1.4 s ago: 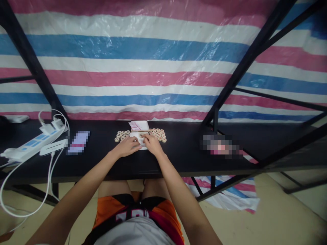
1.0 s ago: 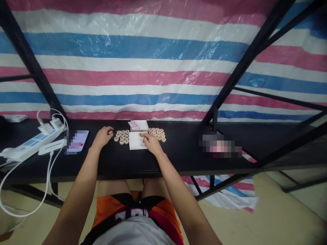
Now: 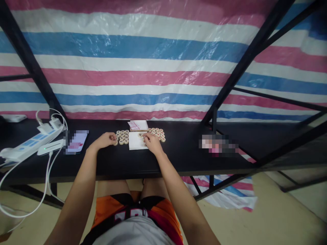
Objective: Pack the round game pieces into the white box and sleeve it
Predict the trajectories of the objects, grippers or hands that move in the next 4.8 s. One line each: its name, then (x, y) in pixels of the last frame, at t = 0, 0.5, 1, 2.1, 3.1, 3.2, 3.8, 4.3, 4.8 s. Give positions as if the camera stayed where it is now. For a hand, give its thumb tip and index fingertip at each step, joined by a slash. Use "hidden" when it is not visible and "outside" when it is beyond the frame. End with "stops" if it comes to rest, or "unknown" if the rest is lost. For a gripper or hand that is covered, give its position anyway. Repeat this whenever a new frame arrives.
round wooden game piece: (140, 135) (140, 135) (140, 135) hidden (133, 135) (130, 133) (114, 133) hidden hidden
left hand: (116, 142)/(115, 141) (117, 139)/(114, 140) (117, 140)/(116, 139) (124, 134)/(124, 136) (132, 136)/(130, 135) (128, 134)/(127, 133) (112, 133)/(112, 134) (115, 132)/(114, 131) (134, 141)/(136, 137)
right hand: (146, 137)/(142, 137) (145, 139)/(143, 138) (143, 142)/(139, 140) (141, 141)/(136, 136) (141, 140)/(138, 137) (144, 138)/(141, 138) (146, 140)/(144, 141) (143, 141)/(144, 141) (141, 141)/(140, 137)

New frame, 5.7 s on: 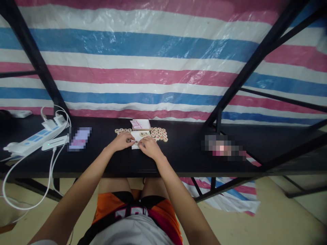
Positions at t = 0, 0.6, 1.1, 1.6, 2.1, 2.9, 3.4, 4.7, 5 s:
round wooden game piece: (142, 134) (138, 137) (114, 131) (116, 132) hidden hidden hidden hidden hidden
round wooden game piece: hidden hidden (142, 133) (142, 133) hidden hidden (133, 135) (114, 134) (115, 135)
left hand: (135, 142)/(135, 142) (138, 144)/(139, 142) (115, 134)/(116, 133) (117, 134)/(118, 134) (123, 132)/(124, 132) (133, 141)/(135, 141) (134, 137)/(135, 135) (113, 135)/(111, 135) (117, 137)/(114, 137)
right hand: (140, 144)/(139, 145) (140, 147)/(138, 146) (141, 146)/(140, 147) (141, 146)/(140, 147) (140, 136)/(139, 133) (144, 134)/(142, 133) (143, 140)/(141, 133) (140, 139)/(143, 138) (141, 139)/(143, 137)

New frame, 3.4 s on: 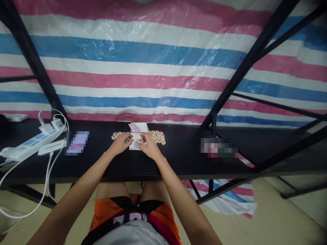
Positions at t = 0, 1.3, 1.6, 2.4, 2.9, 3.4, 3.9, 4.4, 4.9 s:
round wooden game piece: (131, 139) (113, 138) (114, 139) (114, 139) hidden hidden hidden hidden hidden
round wooden game piece: hidden hidden hidden hidden hidden hidden (135, 140) (114, 139) (111, 144)
left hand: (133, 140)/(133, 138) (111, 139)/(110, 138) (115, 141)/(112, 141) (115, 140)/(115, 137) (121, 136)/(120, 136) (130, 139)/(130, 139) (135, 141)/(136, 140) (119, 134)/(118, 134) (115, 142)/(110, 142)
right hand: (141, 144)/(139, 136) (138, 143)/(142, 141) (139, 142)/(141, 141) (140, 142)/(142, 142) (139, 143)/(141, 144) (140, 142)/(139, 142) (137, 144)/(135, 142) (144, 142)/(141, 141) (145, 143)/(142, 143)

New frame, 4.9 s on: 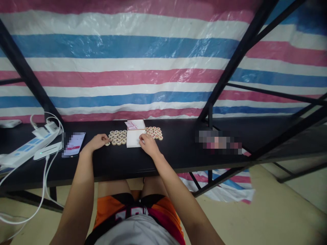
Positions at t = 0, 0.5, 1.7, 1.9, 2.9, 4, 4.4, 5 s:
round wooden game piece: hidden hidden (150, 139) (150, 139) (150, 139) (145, 143) stops
round wooden game piece: hidden hidden hidden hidden hidden (167, 144) (139, 141) (138, 143)
left hand: (112, 141)/(107, 142) (112, 139)/(106, 144) (132, 146)/(133, 147) stops
right hand: (142, 140)/(139, 140) (142, 140)/(139, 140) (153, 138)/(150, 135) (152, 140)/(149, 137) (149, 138)/(148, 138) (168, 146)/(164, 143) (140, 142)/(138, 141) (139, 144)/(137, 143)

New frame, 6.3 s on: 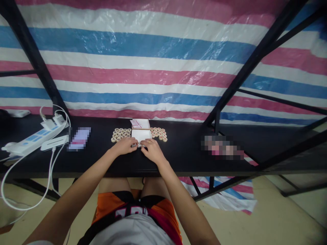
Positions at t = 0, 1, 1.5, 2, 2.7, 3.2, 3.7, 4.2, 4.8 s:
round wooden game piece: hidden (160, 141) (145, 141) (144, 142) (142, 143) (142, 144) hidden hidden (142, 144)
right hand: (143, 146)/(140, 144) (162, 143)/(162, 140) (148, 142)/(146, 141) (141, 146)/(137, 144) (147, 144)/(143, 144) (151, 144)/(143, 144) (145, 143)/(142, 143) (149, 142)/(145, 141) (160, 143)/(156, 137)

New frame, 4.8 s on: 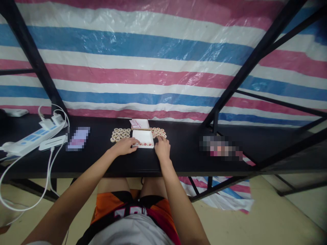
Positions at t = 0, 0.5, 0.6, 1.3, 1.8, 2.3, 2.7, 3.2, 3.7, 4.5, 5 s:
round wooden game piece: (156, 140) (156, 139) (153, 138) (138, 143) (138, 144) (138, 144) (138, 144) (138, 144) (138, 144) (138, 144) hidden
round wooden game piece: hidden hidden hidden hidden hidden (159, 141) (151, 139) (148, 140) (149, 141) (147, 139) hidden
round wooden game piece: hidden hidden hidden hidden hidden hidden hidden hidden hidden (158, 139) (145, 140)
right hand: (159, 143)/(156, 137) (158, 142)/(157, 139) (154, 141)/(152, 138) (143, 146)/(137, 144) (158, 144)/(154, 135) (158, 141)/(159, 140) (151, 140)/(149, 139) (150, 140)/(148, 141) (151, 140)/(149, 142) (159, 141)/(158, 139) (146, 140)/(144, 140)

